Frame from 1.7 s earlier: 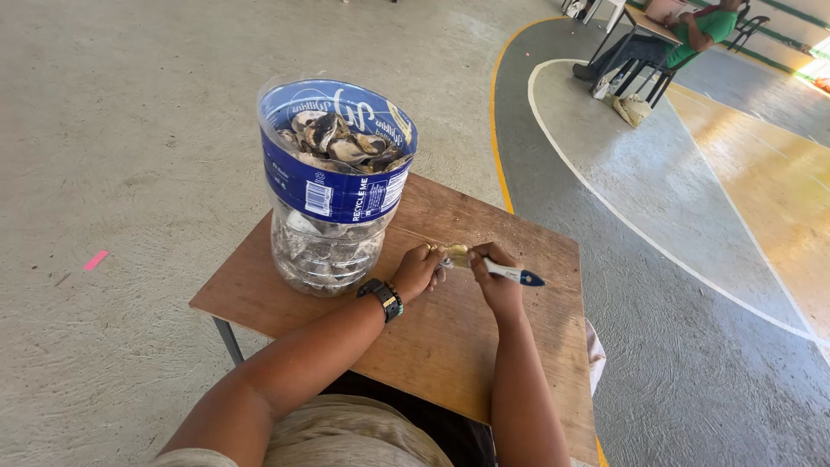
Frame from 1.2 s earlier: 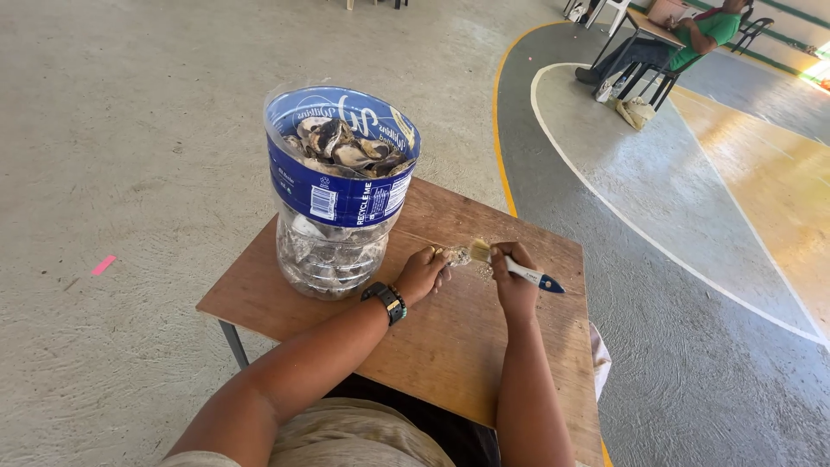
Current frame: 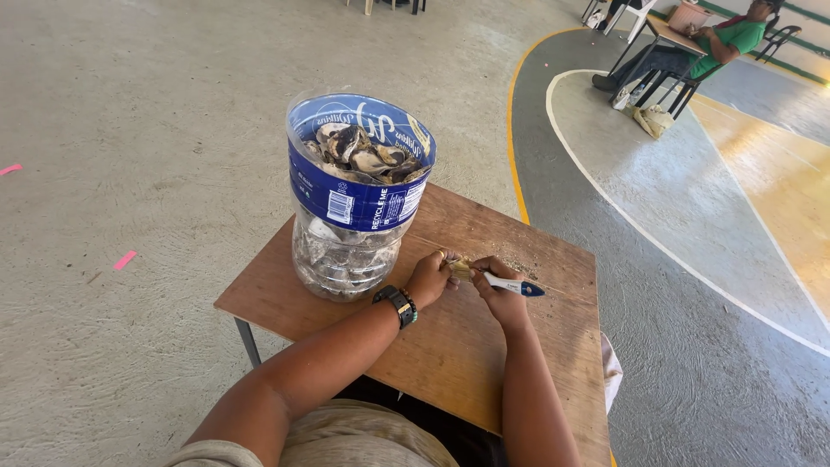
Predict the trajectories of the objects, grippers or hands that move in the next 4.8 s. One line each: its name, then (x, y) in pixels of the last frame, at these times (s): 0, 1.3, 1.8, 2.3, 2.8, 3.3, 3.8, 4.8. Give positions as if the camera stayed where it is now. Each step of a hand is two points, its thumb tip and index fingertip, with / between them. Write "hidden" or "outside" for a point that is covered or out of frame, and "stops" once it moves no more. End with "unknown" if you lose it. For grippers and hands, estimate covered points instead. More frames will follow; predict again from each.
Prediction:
white paintbrush with blue tip: (497, 280) (503, 273) (510, 267) (501, 269) (502, 276) (506, 276) stops
left hand: (452, 264)/(459, 259) (456, 273)/(464, 255) (460, 266)/(469, 247) (461, 260)/(469, 243) (458, 263)/(468, 246) stops
right hand: (470, 271)/(471, 269) (487, 263)/(484, 261) (494, 253)/(490, 255) (488, 254)/(485, 257) (477, 263)/(477, 264) (483, 261)/(483, 264) (489, 255)/(485, 260) (491, 254)/(490, 259)

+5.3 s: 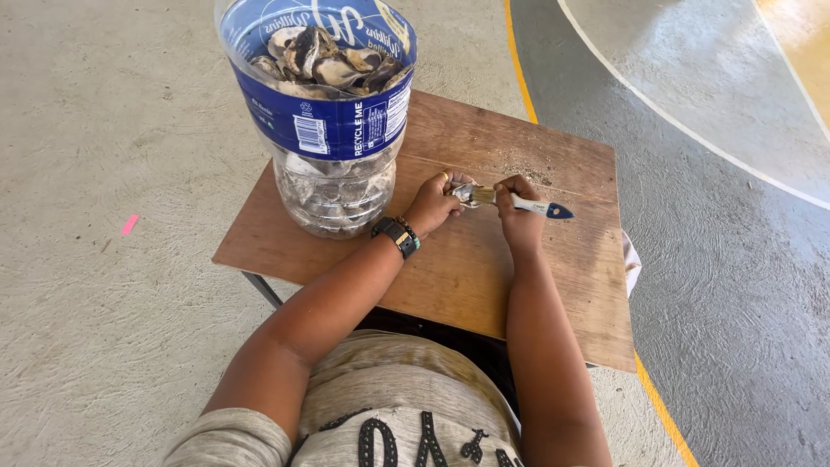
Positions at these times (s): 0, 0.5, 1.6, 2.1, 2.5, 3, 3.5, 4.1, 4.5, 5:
right hand: (498, 185)/(497, 192) (497, 185)/(497, 192) (485, 192)/(483, 198) (482, 193)/(480, 197) (492, 188)/(488, 189) (481, 191)/(478, 191) (490, 191)/(485, 191) (481, 197)/(477, 197) (496, 189)/(493, 191) (495, 190)/(491, 192)

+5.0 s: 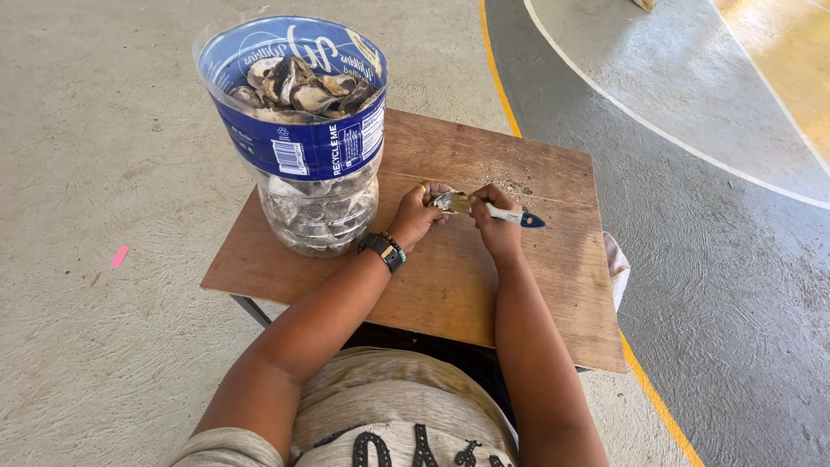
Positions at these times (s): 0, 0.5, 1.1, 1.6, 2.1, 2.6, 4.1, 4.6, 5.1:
left hand: (442, 211)/(449, 192) (441, 210)/(447, 190) (439, 210)/(448, 192) (439, 211)/(446, 193) (441, 204)/(446, 193) (443, 202)/(442, 196) (442, 198)/(442, 199) (439, 199)/(441, 199) (421, 193)/(432, 190)
right hand: (474, 198)/(471, 201) (470, 199)/(469, 203) (461, 204)/(460, 207) (457, 205)/(457, 208) (459, 207)/(459, 210) (469, 199)/(467, 203) (473, 194)/(473, 202) (467, 199)/(466, 203) (471, 201)/(465, 205)

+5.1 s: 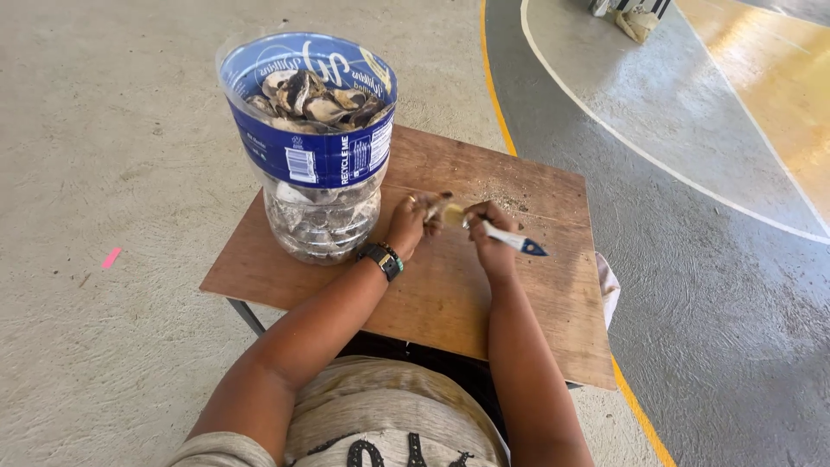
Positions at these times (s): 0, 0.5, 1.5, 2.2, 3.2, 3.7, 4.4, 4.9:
left hand: (424, 206)/(434, 202) (431, 210)/(444, 209) (431, 208)/(441, 212) (433, 205)/(442, 210) (440, 211)/(443, 217) (436, 209)/(438, 216) stops
right hand: (474, 215)/(468, 219) (486, 205)/(484, 209) (490, 203)/(488, 204) (478, 210)/(476, 210) (468, 213)/(464, 215) (469, 217)/(468, 211) (470, 215)/(473, 210) (468, 218)/(466, 217)

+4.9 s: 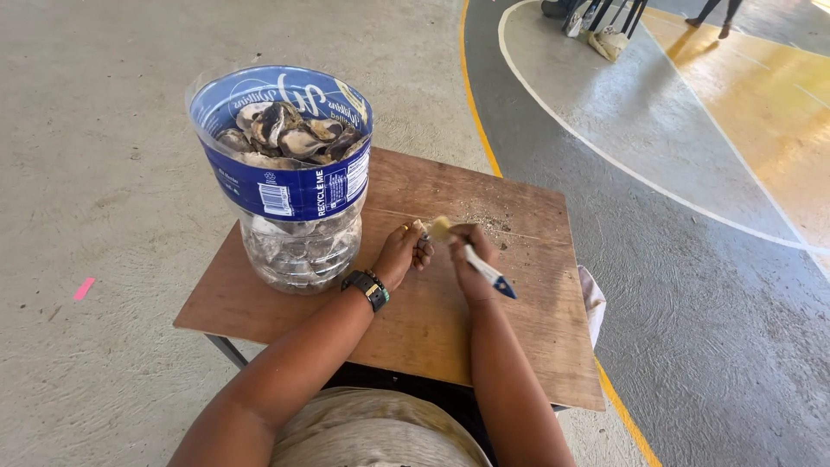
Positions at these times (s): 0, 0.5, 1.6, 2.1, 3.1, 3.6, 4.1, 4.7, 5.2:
white paintbrush with blue tip: (472, 257) (466, 257) (484, 251) (473, 254) (471, 260) (471, 253) (482, 249) (490, 250) (490, 249)
oyster shell: (420, 228) (421, 228) (431, 223) (429, 225) stops
right hand: (454, 237)/(451, 236) (453, 240)/(452, 235) (469, 229)/(472, 224) (453, 234)/(455, 232) (449, 241)/(449, 237) (459, 238)/(455, 234) (469, 232)/(468, 242) (477, 225)/(471, 237) (477, 227)/(468, 237)

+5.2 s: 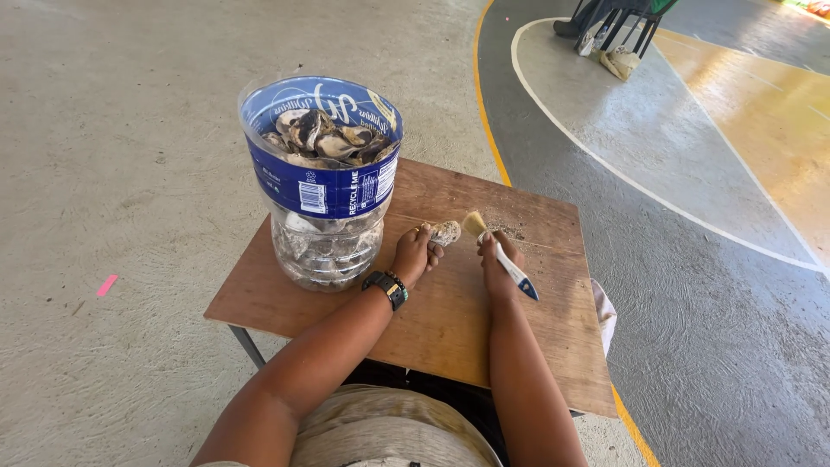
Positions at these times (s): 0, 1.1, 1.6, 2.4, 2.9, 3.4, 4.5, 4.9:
white paintbrush with blue tip: (501, 254) (494, 257) (494, 257) (490, 256) (485, 257) (481, 257) stops
left hand: (428, 224)/(438, 239) (430, 225)/(439, 240) (433, 231)/(441, 242) (439, 239)/(441, 232) stops
right hand: (489, 233)/(480, 242) (481, 234)/(473, 242) (481, 238)/(474, 245) (481, 238)/(476, 248) (475, 240)/(466, 251) (468, 239)/(461, 254) (468, 240)/(464, 252) (462, 244)/(457, 255)

